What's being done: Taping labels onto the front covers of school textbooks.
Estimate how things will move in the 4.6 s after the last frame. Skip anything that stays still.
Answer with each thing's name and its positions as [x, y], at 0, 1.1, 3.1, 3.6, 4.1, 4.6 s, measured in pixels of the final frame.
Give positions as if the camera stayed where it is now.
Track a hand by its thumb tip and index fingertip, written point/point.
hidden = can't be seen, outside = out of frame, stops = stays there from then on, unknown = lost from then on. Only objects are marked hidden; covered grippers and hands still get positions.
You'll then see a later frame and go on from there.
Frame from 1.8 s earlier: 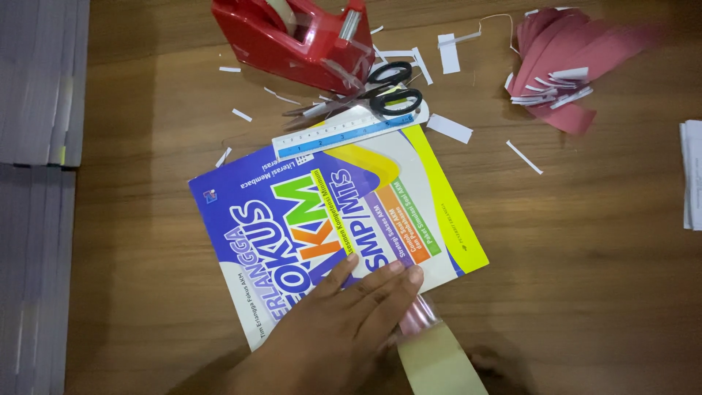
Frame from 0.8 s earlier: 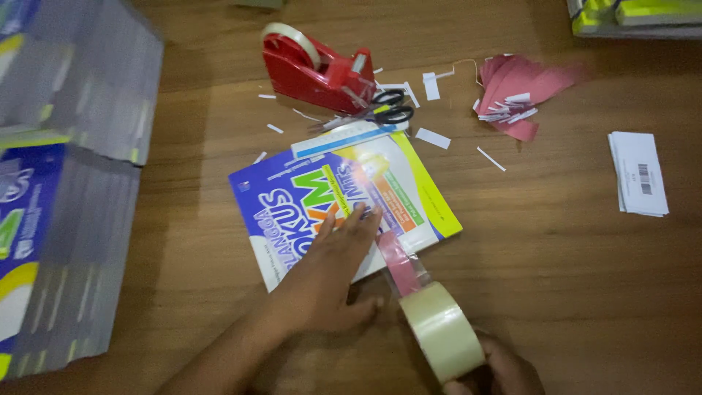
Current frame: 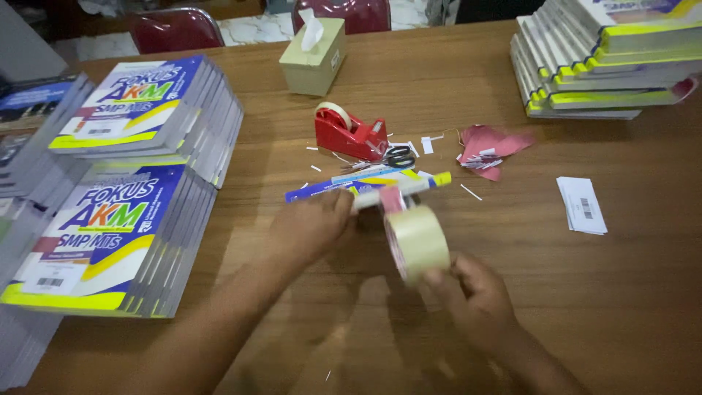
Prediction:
Fokus AKM textbook: [367, 191] [381, 317] [386, 309] [389, 292] [403, 305] [421, 286]
roll of wide clear tape: [417, 244] [400, 262] [420, 326] [391, 241] [378, 261] [393, 276]
left hand: [345, 213]/[337, 202] [353, 238]/[349, 234] [378, 263]/[397, 236] [368, 263]/[363, 220] [368, 365]/[343, 295] outside/[389, 347]
right hand: [434, 277]/[421, 271] [413, 291]/[402, 279] [435, 351]/[428, 324] [388, 287]/[398, 225] [404, 269]/[415, 224] [410, 273]/[407, 251]

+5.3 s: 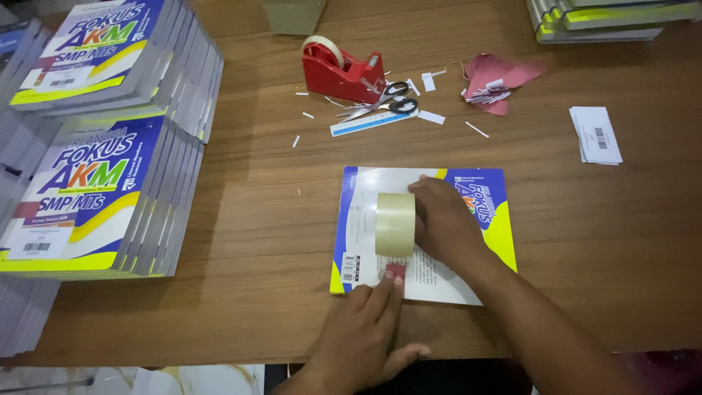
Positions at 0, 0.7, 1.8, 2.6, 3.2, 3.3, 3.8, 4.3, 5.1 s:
roll of wide clear tape: [395, 225] [393, 221] [385, 208] [390, 217] [395, 222] [395, 225] [391, 208] [393, 201] [394, 201]
black-handled scissors: [381, 104] [381, 104] [382, 111] [405, 151] [423, 128] [429, 123] [468, 133] [489, 293] [465, 270]
left hand: [430, 346]/[396, 282] [387, 252]/[373, 187] [361, 219]/[381, 177] [368, 243]/[377, 152] [367, 251]/[363, 143] [368, 253]/[369, 152] [374, 225]/[386, 173] [388, 214]/[392, 171] [386, 201]/[391, 170]
right hand: [413, 216]/[411, 193] [412, 218]/[407, 189] [408, 118]/[404, 104] [421, 163]/[425, 126] [436, 154]/[446, 113] [440, 150]/[454, 107] [458, 164]/[466, 140] [532, 328]/[508, 285] [498, 306]/[489, 266]

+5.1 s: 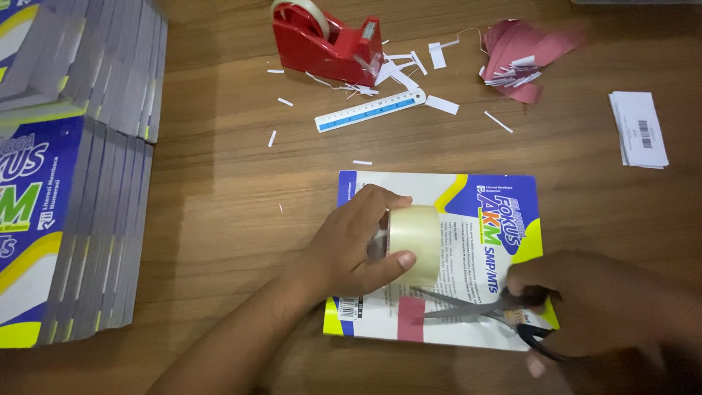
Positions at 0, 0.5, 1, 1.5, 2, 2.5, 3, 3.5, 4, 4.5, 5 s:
Fokus AKM textbook: [440, 257] [440, 257] [440, 257] [440, 257] [440, 257] [440, 257] [440, 257] [440, 257] [434, 257] [438, 255] [435, 237]
roll of wide clear tape: [414, 245] [412, 246] [411, 247] [412, 247] [413, 239] [411, 235] [435, 128] [434, 121] stops
black-handled scissors: [494, 312] [470, 305] [472, 306] [479, 307] [478, 319] [510, 171] [517, 127] [512, 132] stops
left hand: [406, 255]/[409, 206] [405, 258]/[407, 206] [408, 260]/[408, 206] [410, 263]/[408, 208] [406, 256]/[405, 199] [410, 272]/[411, 182] [451, 155]/[426, 52] [407, 100]/[407, 89] [370, 227]/[377, 201] [395, 355]/[399, 244] [408, 337]/[398, 225]
right hand: [539, 364]/[524, 309] [520, 366]/[506, 308] [524, 365]/[526, 312] [514, 360]/[537, 317] [507, 354]/[532, 321] [532, 219]/[527, 160] [542, 164]/[551, 124] [536, 159]/[543, 134] [507, 199]/[521, 168] [413, 330]/[421, 315] [427, 327]/[428, 287]

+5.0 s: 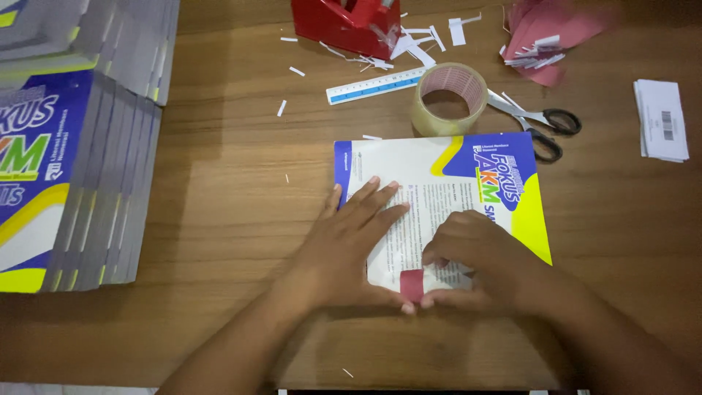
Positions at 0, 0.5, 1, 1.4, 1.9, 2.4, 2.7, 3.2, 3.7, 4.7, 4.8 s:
Fokus AKM textbook: [441, 222] [440, 220] [442, 220] [442, 220] [442, 220] [442, 220] [442, 220] [442, 220] [446, 223] [464, 257] [460, 255]
left hand: [408, 317]/[405, 206] [399, 252]/[402, 214] [386, 240]/[403, 218] [384, 239]/[402, 219] [386, 241]/[400, 221] [389, 244]/[404, 221] [414, 262]/[410, 214] [412, 259]/[407, 214] [479, 329]/[482, 272] [364, 230]/[369, 200] [364, 227]/[370, 201]
right hand: [428, 309]/[432, 270] [421, 277]/[427, 257] [424, 245]/[439, 251] [406, 258]/[436, 258] [423, 272]/[446, 263] [423, 268]/[452, 266] [438, 234]/[456, 251] [437, 240]/[454, 249] [544, 163]/[544, 159] [546, 200]/[538, 191] [534, 202]/[524, 190]

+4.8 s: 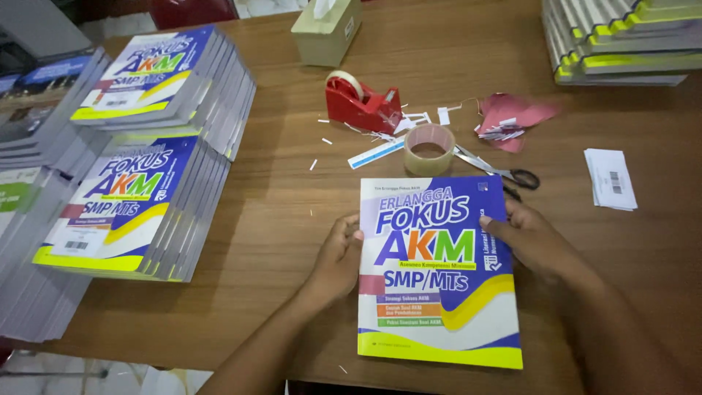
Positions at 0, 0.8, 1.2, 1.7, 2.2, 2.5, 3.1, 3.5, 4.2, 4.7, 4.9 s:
Fokus AKM textbook: [437, 269] [425, 260] [415, 259] [404, 220] stops
black-handled scissors: [495, 174] [495, 174] [495, 174] [495, 174] [495, 174] [495, 174] [495, 174] [485, 166] [516, 188] [423, 110] [406, 122]
white barcode label: [611, 179] [611, 179] [611, 179] [611, 179] [602, 172] [600, 166] [601, 151] [427, 126] [362, 97] stops
left hand: [357, 231]/[364, 216] [371, 269]/[369, 221] [368, 263]/[370, 213] [465, 208]/[469, 177] [605, 162]/[602, 136] [603, 159]/[602, 146] [617, 135]/[598, 89] [428, 114]/[404, 81] [359, 67]/[360, 64] [370, 74]/[358, 45] [372, 80]/[359, 47]
right hand: [483, 223]/[478, 216] [472, 256]/[490, 267] [466, 251]/[486, 262] [658, 180]/[663, 177] [603, 184]/[650, 165] [600, 183]/[644, 165] [614, 171]/[618, 173] [515, 182]/[522, 172] [528, 199]/[517, 196] [399, 135]/[401, 120] [380, 148]/[386, 135]

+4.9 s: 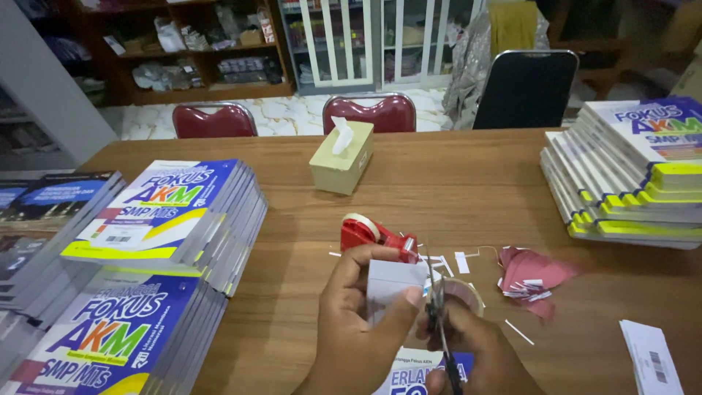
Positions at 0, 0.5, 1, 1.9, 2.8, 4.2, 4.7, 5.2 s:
white barcode label: [396, 296] [407, 299] [411, 303] [412, 305] [403, 302] [384, 288] stops
left hand: [413, 301]/[396, 257] [423, 307]/[410, 263] [426, 312]/[414, 267] [429, 314]/[417, 270] [422, 316]/[408, 261] [415, 294]/[407, 272] [419, 297]/[400, 263] [413, 299]/[399, 254]
right hand: [421, 375]/[418, 329] [424, 378]/[415, 332] [427, 390]/[420, 349] outside/[415, 346] outside/[431, 352] [443, 373]/[427, 356] [442, 377]/[431, 359] [426, 383]/[435, 371]

